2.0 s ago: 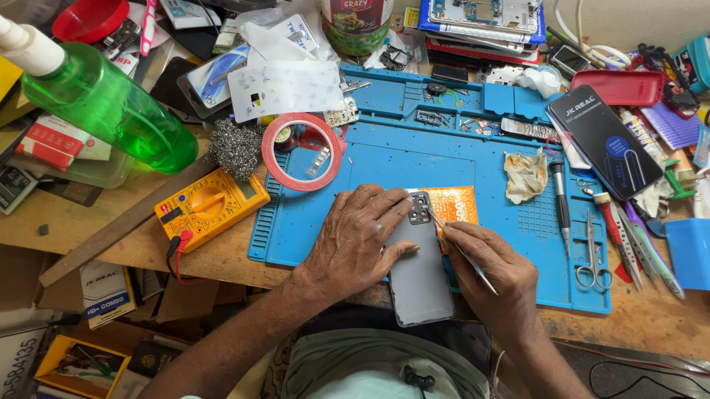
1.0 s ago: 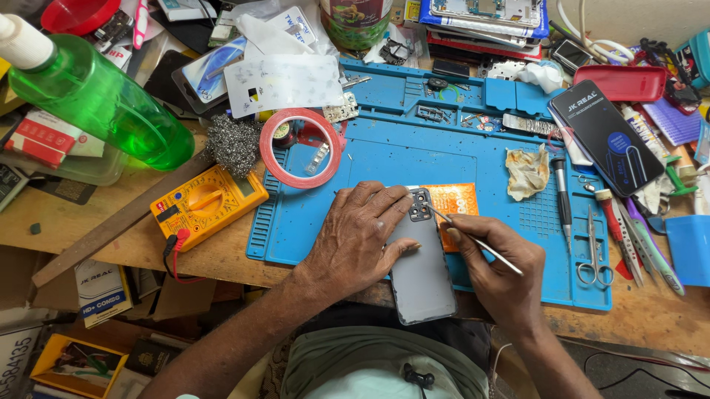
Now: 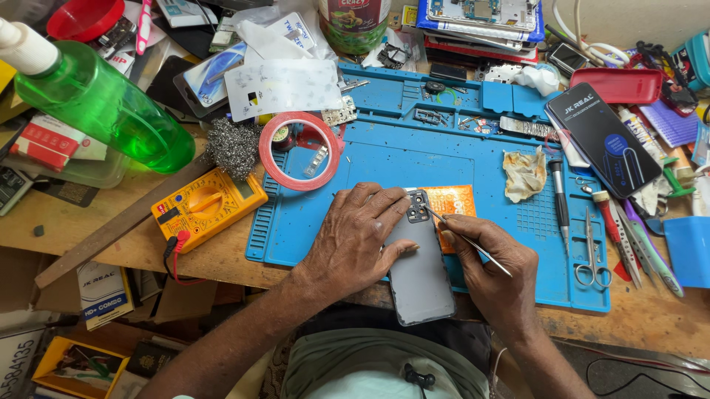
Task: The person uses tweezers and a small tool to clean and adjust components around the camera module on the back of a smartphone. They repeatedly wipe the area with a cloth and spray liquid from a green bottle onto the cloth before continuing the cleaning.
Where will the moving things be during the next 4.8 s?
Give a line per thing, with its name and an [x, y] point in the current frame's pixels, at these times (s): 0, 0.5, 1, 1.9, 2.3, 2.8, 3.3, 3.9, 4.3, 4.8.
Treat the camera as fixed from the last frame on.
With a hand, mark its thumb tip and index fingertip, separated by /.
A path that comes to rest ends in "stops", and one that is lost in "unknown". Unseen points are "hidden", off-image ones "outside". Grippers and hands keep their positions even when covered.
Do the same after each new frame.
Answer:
metal tweezers: [469, 242] [469, 243] [466, 247] [471, 244] [491, 253] [507, 292] [476, 236] [466, 234] [466, 234] [474, 228]
left hand: [413, 251]/[406, 199] [412, 251]/[406, 199] [412, 251]/[405, 199] [410, 251]/[405, 199] [415, 249]/[419, 216] [348, 291]/[343, 286] [417, 266]/[419, 206] [415, 273]/[412, 211] stops
right hand: [450, 237]/[450, 220] [448, 236]/[452, 219] [446, 239]/[449, 223] [452, 238]/[452, 223] [467, 248]/[462, 239] [490, 285]/[478, 271] [456, 226]/[454, 209] [447, 230]/[445, 212] [446, 230]/[445, 213] [452, 223]/[451, 206]

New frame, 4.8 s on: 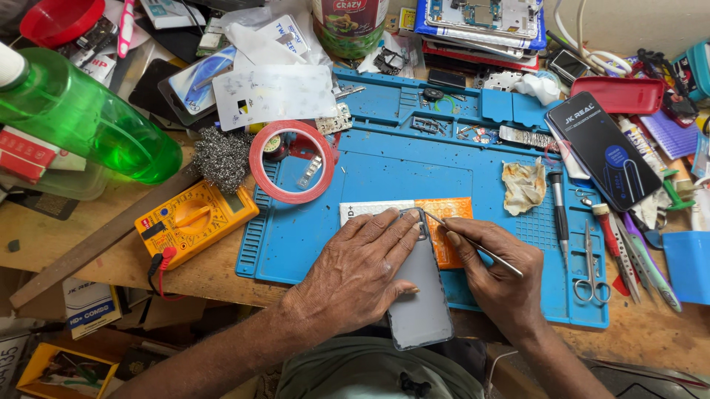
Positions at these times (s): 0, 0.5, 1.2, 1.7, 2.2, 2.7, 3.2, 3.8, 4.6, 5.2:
gray smartphone: [416, 279] [416, 279] [416, 280] [410, 279] [410, 279] [415, 271] [414, 265] [414, 258] stops
metal tweezers: [474, 244] [473, 241] [477, 242] [473, 339] [540, 315] [533, 313] [535, 297] [483, 269] [479, 264] [480, 262]
left hand: [411, 292]/[410, 229] [411, 291]/[411, 227] [411, 291]/[410, 229] [401, 299]/[399, 301] [397, 358]/[397, 282] [433, 318]/[430, 255] [396, 292]/[408, 250] [413, 279]/[421, 231] stops
right hand: [451, 238]/[451, 220] [452, 235]/[450, 217] [455, 234]/[453, 220] [447, 332]/[442, 319] [534, 313]/[517, 273] [494, 303]/[494, 277] [493, 282]/[501, 267] [457, 258]/[455, 240] [452, 253]/[450, 236] [453, 252]/[449, 234]

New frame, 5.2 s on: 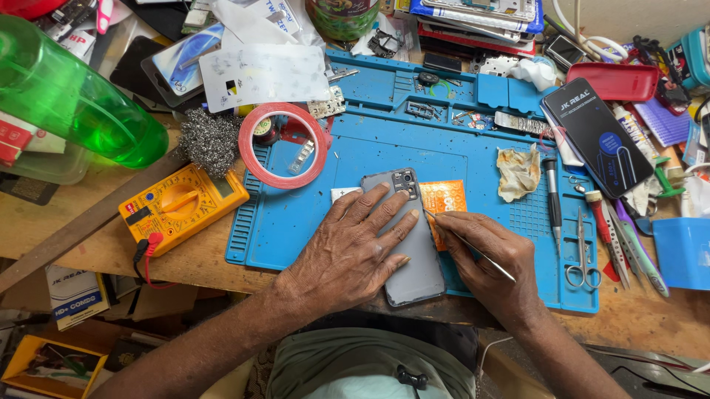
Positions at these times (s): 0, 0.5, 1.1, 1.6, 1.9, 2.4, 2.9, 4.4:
metal tweezers: [470, 246] [470, 244] [497, 240] [475, 244] [473, 240] [475, 242] [476, 238] [475, 232]
right hand: [444, 236]/[440, 218] [444, 233]/[441, 215] [454, 222]/[452, 212] [445, 233]/[443, 219] [445, 230]/[443, 216] [444, 231]/[445, 217] [443, 229]/[443, 215] [443, 224]/[441, 211]

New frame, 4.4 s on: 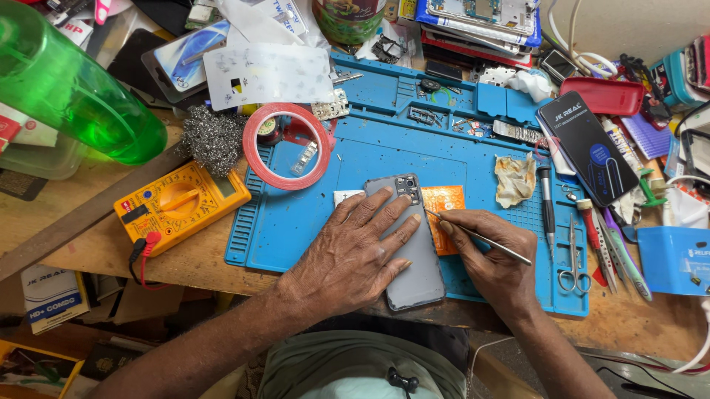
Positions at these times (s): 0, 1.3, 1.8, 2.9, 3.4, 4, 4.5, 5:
metal tweezers: [478, 236] [492, 338] [509, 298] [484, 277] [480, 275] [480, 268] [480, 265] [492, 265]
left hand: [406, 266]/[414, 218] [408, 323]/[403, 317] [371, 290]/[393, 239] [416, 293]/[423, 229] [416, 291]/[423, 228] [416, 289]/[422, 228] [416, 291]/[422, 228] [414, 295]/[423, 229]
right hand: [446, 227]/[444, 214] [449, 332]/[445, 319] [476, 281]/[476, 264] [454, 262]/[454, 248] [450, 260]/[450, 245] [449, 255]/[447, 239] [449, 253]/[447, 238] [458, 252]/[457, 237]

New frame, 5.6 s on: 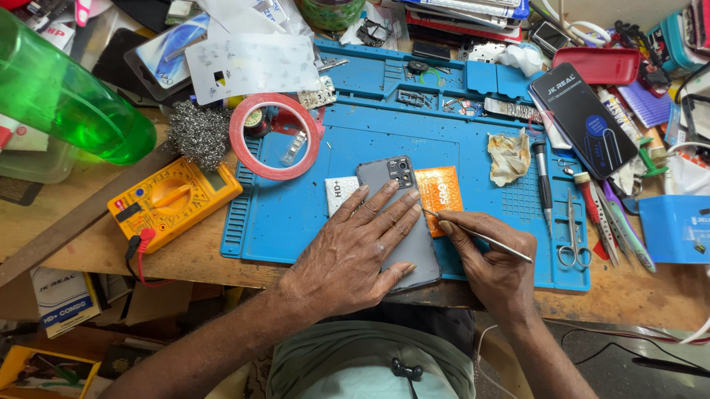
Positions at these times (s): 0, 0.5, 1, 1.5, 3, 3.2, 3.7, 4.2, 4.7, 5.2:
metal tweezers: [478, 235] [484, 235] [476, 236] [479, 236] [501, 228] [492, 229] [479, 238] [477, 238] [477, 234] [476, 229]
left hand: [412, 271]/[416, 207] [412, 271]/[418, 206] [412, 271]/[416, 207] [413, 269]/[417, 206] [424, 307]/[406, 208] [400, 293]/[404, 209] stops
right hand: [446, 229]/[442, 214] [450, 228]/[449, 213] [445, 228]/[443, 213] [446, 228]/[444, 213] [464, 230]/[457, 218] [460, 230]/[452, 218] [448, 235]/[441, 222] [447, 235]/[438, 219] [449, 229]/[440, 215] [447, 226]/[437, 211]

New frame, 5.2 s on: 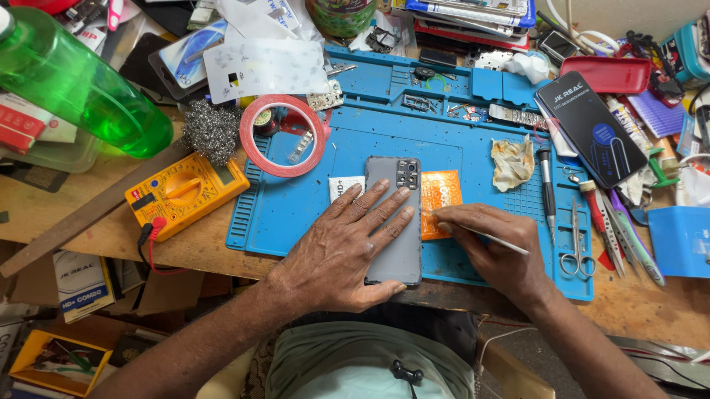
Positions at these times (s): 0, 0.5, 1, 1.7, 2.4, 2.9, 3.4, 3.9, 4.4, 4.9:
gray smartphone: [394, 222] [393, 222] [394, 223] [394, 221] [395, 220] [394, 221] [392, 213] [391, 215] [375, 202] [368, 192]
metal tweezers: [476, 232] [477, 233] [480, 226] [479, 219] [483, 211] [483, 211] [519, 254] [524, 262] [479, 234] [472, 263]
orange and white packet: [427, 204] [427, 204] [427, 204] [427, 204] [427, 204] [427, 204] [424, 201] [422, 200] [406, 206] [394, 209]
left hand: [397, 288]/[409, 207] [395, 288]/[408, 207] [396, 288]/[408, 207] [397, 287]/[409, 207] [397, 287]/[409, 206] [399, 287]/[409, 205] [406, 282]/[416, 219] [391, 277]/[411, 201] [387, 287]/[398, 224] [348, 244]/[347, 203]
right hand: [446, 228]/[437, 213] [445, 230]/[439, 216] [450, 224]/[444, 212] [449, 218]/[442, 208] [455, 213]/[448, 203] [457, 210]/[449, 202] [484, 246]/[478, 236] [485, 252]/[486, 234] [456, 235]/[448, 198] [424, 287]/[445, 234]

